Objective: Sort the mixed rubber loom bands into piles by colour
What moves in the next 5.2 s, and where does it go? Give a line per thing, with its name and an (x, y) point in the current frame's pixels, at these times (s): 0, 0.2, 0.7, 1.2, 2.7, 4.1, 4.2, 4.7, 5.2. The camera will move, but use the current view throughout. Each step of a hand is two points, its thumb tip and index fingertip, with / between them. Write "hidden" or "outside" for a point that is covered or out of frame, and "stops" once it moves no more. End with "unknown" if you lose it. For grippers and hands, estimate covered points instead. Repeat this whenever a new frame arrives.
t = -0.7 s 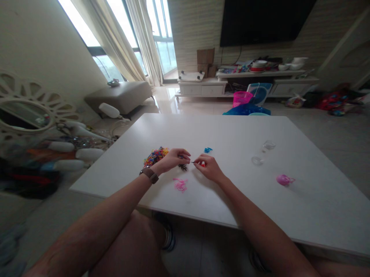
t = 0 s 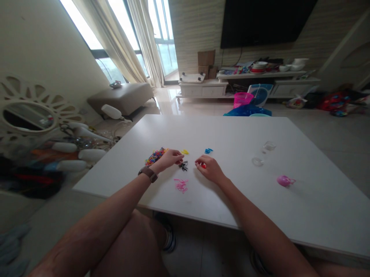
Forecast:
blue loom band: (195, 163) (195, 163) (204, 156) (212, 150) hidden hidden hidden hidden hidden
left hand: (185, 158)/(183, 160) (184, 155)/(186, 156) (193, 154)/(198, 159) (175, 148)/(176, 148) (157, 166)/(156, 166) (163, 163)/(162, 165) (162, 162)/(161, 163) (163, 164)/(165, 166) (164, 161)/(164, 162)
right hand: (197, 164)/(195, 165) (197, 164)/(195, 166) (192, 166)/(191, 167) (214, 150)/(214, 152) (212, 153)/(212, 153) stops

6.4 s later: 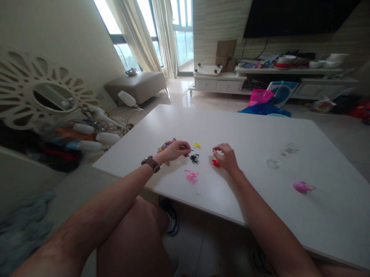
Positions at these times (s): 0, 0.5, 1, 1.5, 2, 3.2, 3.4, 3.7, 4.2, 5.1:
pink loom band: hidden (204, 152) (203, 153) (205, 155) (204, 154) (213, 150) (216, 149) (218, 147) (193, 170) hidden
blue loom band: hidden hidden hidden (202, 155) (202, 155) (201, 153) (201, 152) (198, 152) (205, 150) (216, 148)
left hand: (192, 152)/(190, 152) (202, 155)/(202, 155) (200, 155)/(200, 155) (199, 156)/(200, 156) (199, 156)/(200, 157) (198, 154)/(198, 155) (198, 153)/(198, 154) (196, 154)/(195, 154) (192, 150)/(192, 149) (199, 154)/(199, 151)
right hand: (214, 150)/(212, 151) (204, 155)/(203, 150) (206, 154)/(205, 154) (206, 156)/(205, 154) (206, 154)/(205, 153) (213, 149)/(214, 150) (217, 147)/(218, 149) (219, 146)/(220, 147) (195, 173)/(193, 170) (218, 147)/(216, 148)

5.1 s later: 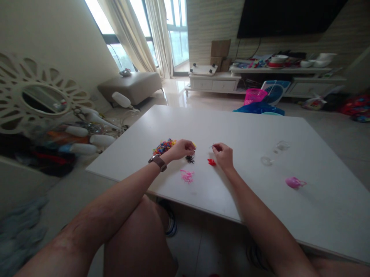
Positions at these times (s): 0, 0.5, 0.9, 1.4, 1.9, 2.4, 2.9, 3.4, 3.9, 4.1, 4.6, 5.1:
blue loom band: (212, 147) (219, 145) hidden hidden hidden hidden hidden hidden hidden hidden hidden hidden
left hand: (195, 154)/(194, 151) (192, 155)/(191, 152) (193, 156)/(192, 154) (174, 144)/(173, 146) (166, 159)/(167, 157) (167, 158)/(166, 159) (169, 157)/(169, 154) (170, 152)/(169, 153) (170, 155)/(173, 154) (170, 155)/(172, 156) (173, 151)/(173, 151) (189, 153)/(187, 154)
right hand: (213, 147)/(212, 148) (221, 147)/(219, 145) (221, 147)/(221, 145) (222, 147)/(221, 145) (222, 146)/(220, 145) (221, 146)/(220, 146) (220, 146)/(219, 146) (220, 147)/(219, 146) (220, 147)/(218, 147) (220, 148)/(218, 147) (220, 148)/(218, 147) (198, 156)/(198, 156)

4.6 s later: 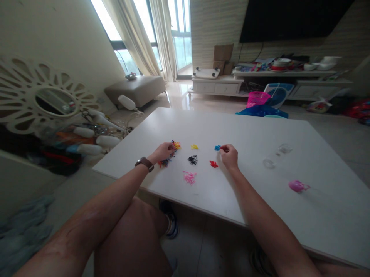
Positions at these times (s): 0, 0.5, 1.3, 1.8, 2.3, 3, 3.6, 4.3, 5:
blue loom band: hidden hidden (199, 155) (201, 154) (201, 154) (200, 156) (201, 155) (202, 154) (221, 149)
left hand: (175, 152)/(175, 152) (191, 155)/(189, 155) (198, 155)/(195, 155) (196, 153)/(195, 154) (198, 159)/(198, 158) (198, 159)/(198, 158) (197, 158)/(197, 158) (199, 158)/(199, 157) (195, 158)/(194, 155)
right hand: (222, 150)/(220, 149) (200, 158)/(200, 158) (203, 157)/(202, 159) (204, 156)/(204, 159) (204, 156)/(204, 159) (203, 157)/(203, 160) (204, 156)/(204, 159) (206, 153)/(205, 156) (222, 149)/(222, 152)

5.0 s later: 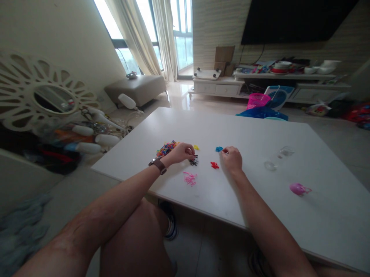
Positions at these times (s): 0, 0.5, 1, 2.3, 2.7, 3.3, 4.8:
left hand: (196, 159)/(195, 156) (192, 157)/(193, 157) (191, 158)/(192, 159) (168, 149)/(167, 150) (170, 150)/(169, 147) (171, 148)/(170, 148) (189, 155)/(188, 154)
right hand: (222, 151)/(222, 153) (224, 151)/(224, 154) (225, 151)/(224, 151) (223, 151)/(222, 151) (223, 151)/(222, 151) (222, 151)/(222, 152) (215, 152)/(214, 152)

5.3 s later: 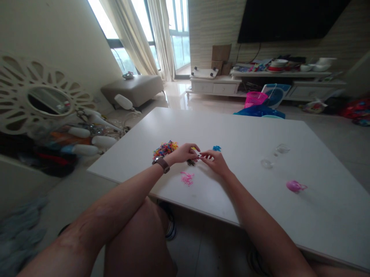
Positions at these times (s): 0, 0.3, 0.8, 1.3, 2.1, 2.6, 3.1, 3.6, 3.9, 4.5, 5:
black loom band: hidden hidden (200, 154) (198, 156) (191, 158) hidden hidden hidden hidden hidden hidden
blue loom band: hidden hidden hidden (201, 158) (204, 154) (202, 156) (200, 158) (200, 157) (199, 156) (203, 151) (218, 148)
left hand: (201, 158)/(200, 154) (202, 159)/(200, 157) (199, 155)/(198, 157) (193, 156)/(194, 157) (188, 158)/(188, 160) (192, 156)/(193, 155) (198, 158)/(198, 160) (198, 158)/(198, 159) (197, 155)/(196, 157) (199, 152)/(199, 153) (190, 147)/(189, 148)
right hand: (201, 158)/(199, 155) (201, 157)/(200, 159) (202, 156)/(203, 159) (204, 158)/(204, 161) (207, 154)/(207, 156) (204, 157)/(203, 159) (202, 159)/(202, 160) (202, 158)/(202, 161) (203, 158)/(202, 160) (208, 153)/(207, 156) (220, 149)/(220, 150)

